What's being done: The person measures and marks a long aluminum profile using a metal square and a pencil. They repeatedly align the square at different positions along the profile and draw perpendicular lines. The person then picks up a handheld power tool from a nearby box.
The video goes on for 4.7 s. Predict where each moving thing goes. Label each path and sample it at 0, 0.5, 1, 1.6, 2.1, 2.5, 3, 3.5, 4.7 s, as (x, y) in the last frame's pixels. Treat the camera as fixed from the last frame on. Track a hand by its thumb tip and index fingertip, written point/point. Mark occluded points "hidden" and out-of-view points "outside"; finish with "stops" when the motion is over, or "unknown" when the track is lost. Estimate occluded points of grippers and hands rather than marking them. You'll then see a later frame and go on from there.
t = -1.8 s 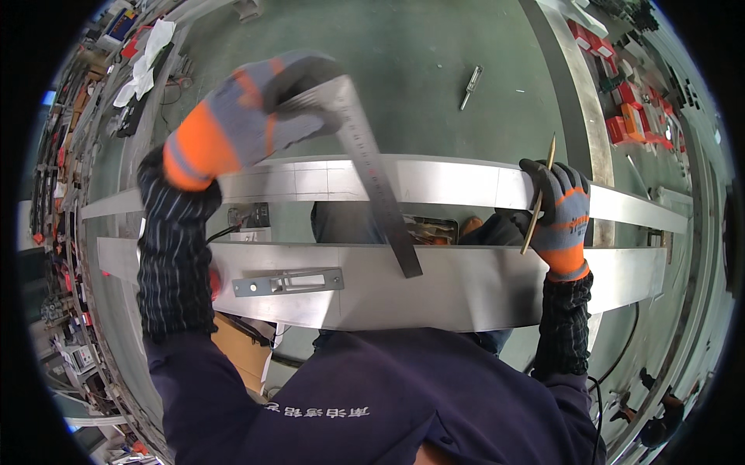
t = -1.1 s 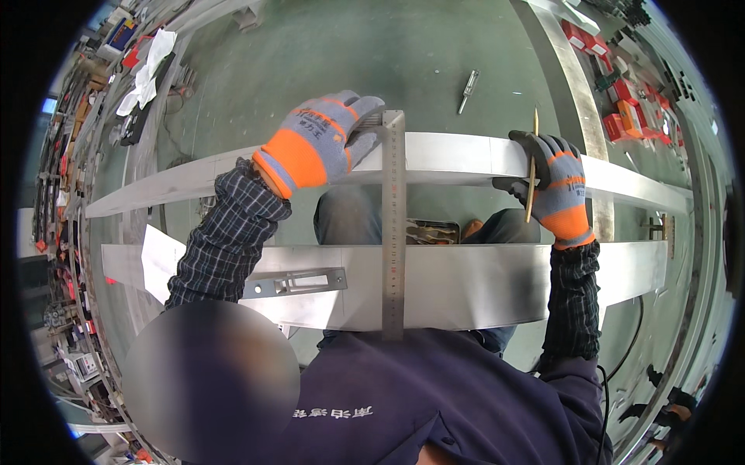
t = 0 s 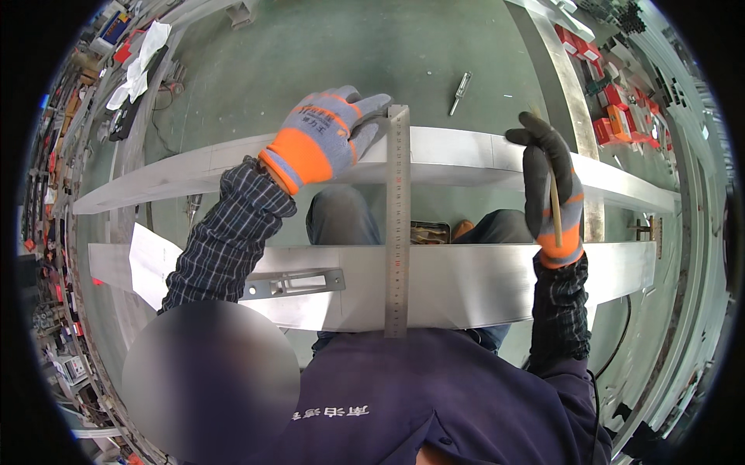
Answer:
steel try square: (398, 207) (402, 207) (404, 207) (400, 207) (394, 183) (375, 257) (395, 270) (413, 266) (429, 285)
wooden pencil: (554, 198) (468, 178) (463, 170) (487, 221) (538, 266) (485, 278) (473, 278) (499, 248) (557, 275)
left hand: (368, 125)/(382, 100) (370, 124)/(381, 100) (373, 125)/(382, 99) (369, 122)/(380, 98) (315, 130)/(320, 86) (334, 279)/(310, 248) (366, 305)/(338, 274) (280, 335)/(273, 326) (387, 302)/(393, 274)
right hand: (527, 153)/(523, 125) (440, 165)/(433, 146) (436, 158)/(430, 142) (454, 214)/(445, 203) (524, 242)/(504, 223) (458, 281)/(456, 256) (464, 279)/(454, 257) (480, 236)/(479, 215) (550, 254)/(555, 237)

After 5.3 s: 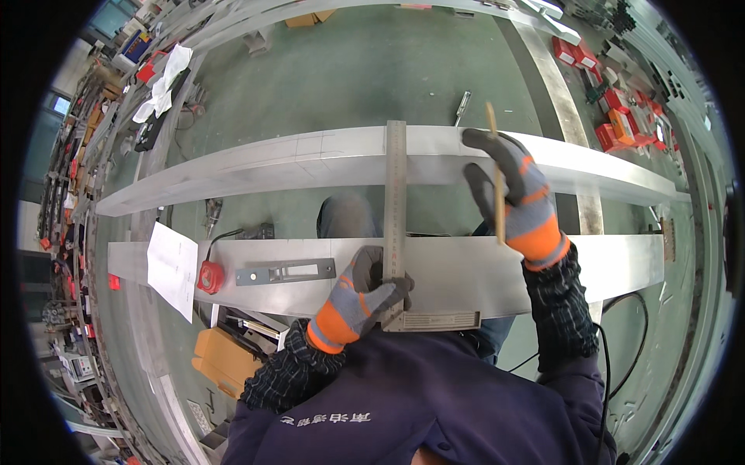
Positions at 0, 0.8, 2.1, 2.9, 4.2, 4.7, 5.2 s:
wooden pencil: (497, 174) (424, 146) (486, 105) (480, 111) (471, 137) (467, 138) (466, 140)
left hand: (404, 286)/(399, 262) (404, 180)/(412, 178) (400, 164)/(411, 173) stops
right hand: (473, 173)/(473, 139) (411, 163)/(404, 127) (475, 88)/(452, 78) (465, 93)/(444, 93) (441, 136)/(432, 130) (440, 139)/(428, 132) (439, 140)/(426, 134)

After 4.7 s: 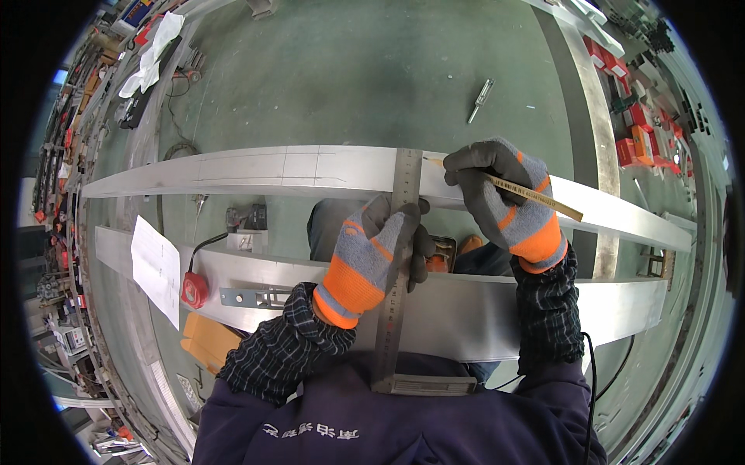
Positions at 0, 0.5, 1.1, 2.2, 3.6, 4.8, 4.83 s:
wooden pencil: (505, 185) (503, 186) (505, 183) (505, 143) (508, 148) stops
right hand: (471, 178)/(456, 166) (469, 178)/(454, 168) (470, 176)/(457, 164) (468, 150)/(451, 149) (468, 154)/(454, 152) stops

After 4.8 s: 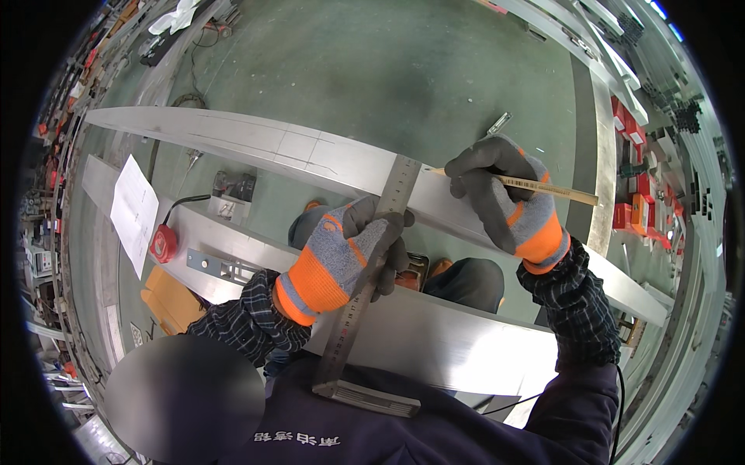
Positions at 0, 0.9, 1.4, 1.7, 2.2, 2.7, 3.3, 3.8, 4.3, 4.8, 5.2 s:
steel try square: (364, 286) (363, 288) (363, 290) (363, 290) (363, 290) (363, 290) (363, 290) (363, 290) (363, 290) (360, 291) (397, 304)
wooden pencil: (514, 183) (512, 201) (500, 214) (498, 214) (501, 213) (502, 210) (502, 210) (507, 209) (501, 210) (541, 179) (587, 213)
left hand: (399, 215)/(410, 225) (400, 211)/(409, 224) (397, 215)/(412, 221) (399, 212)/(411, 224) (400, 212)/(412, 224) (402, 211)/(411, 225) (402, 210)/(411, 224) (401, 211)/(411, 223) (402, 211)/(413, 223) (399, 213)/(410, 222) (433, 230)/(443, 231)
right hand: (472, 180)/(459, 174) (474, 200)/(458, 198) (458, 208)/(449, 213) (461, 213)/(442, 209) (461, 211)/(444, 206) (464, 210)/(446, 206) (464, 213)/(446, 205) (460, 205)/(453, 207) (460, 204)/(449, 206) (513, 166)/(495, 148) (561, 191)/(544, 177)

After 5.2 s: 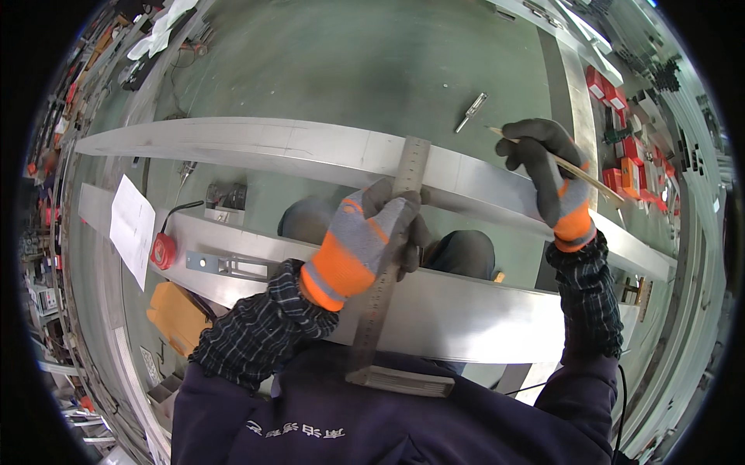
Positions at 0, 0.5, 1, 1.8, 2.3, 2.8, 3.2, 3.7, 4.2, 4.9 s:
steel try square: (385, 273) (405, 277) (410, 275) stops
wooden pencil: (559, 162) (537, 168) (541, 175) (534, 179) (530, 181) (530, 181) (529, 180) (532, 180) (541, 187) (528, 195)
left hand: (409, 196)/(422, 198) (433, 204)/(443, 207) (438, 202)/(447, 210) stops
right hand: (528, 144)/(510, 133) (504, 154)/(488, 143) (504, 164)/(490, 158) (498, 175)/(484, 165) (497, 180)/(479, 167) (494, 182)/(478, 168) (493, 182)/(477, 166) (496, 171)/(484, 171) (503, 183)/(491, 179) (487, 194)/(482, 193)

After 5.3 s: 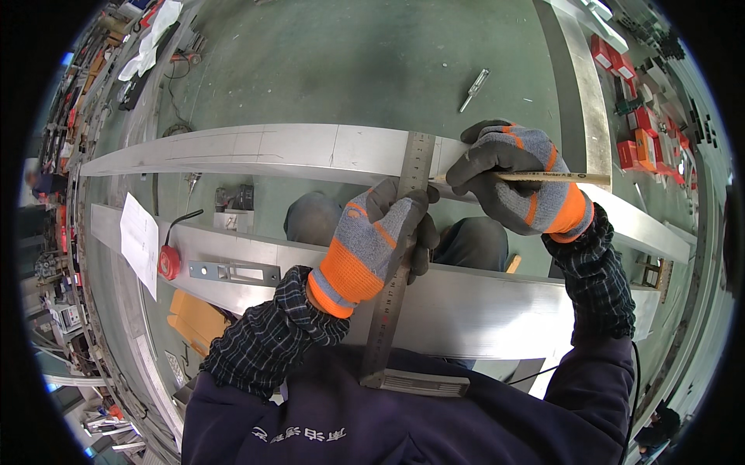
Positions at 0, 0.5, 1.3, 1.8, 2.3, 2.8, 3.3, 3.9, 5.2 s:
steel try square: (397, 273) (396, 273) (397, 274) (396, 273) (397, 272) (397, 272) (396, 273) (397, 272) (342, 280)
wooden pencil: (523, 177) (521, 176) (522, 175) (524, 175) (525, 175) (521, 176) (521, 177) (523, 173) (524, 140)
left hand: (421, 195)/(437, 199) (420, 196)/(437, 198) (420, 195)/(436, 197) (420, 195)/(437, 197) (425, 194)/(439, 196) (422, 196)/(438, 198) (423, 195)/(438, 196) (421, 194)/(437, 196) (332, 201)/(356, 200)
right hand: (476, 182)/(468, 181) (474, 189)/(464, 181) (475, 189)/(464, 180) (475, 191)/(466, 180) (475, 191)/(466, 181) (477, 187)/(465, 182) (475, 187)/(463, 181) (479, 182)/(468, 179) (488, 114)/(475, 88)

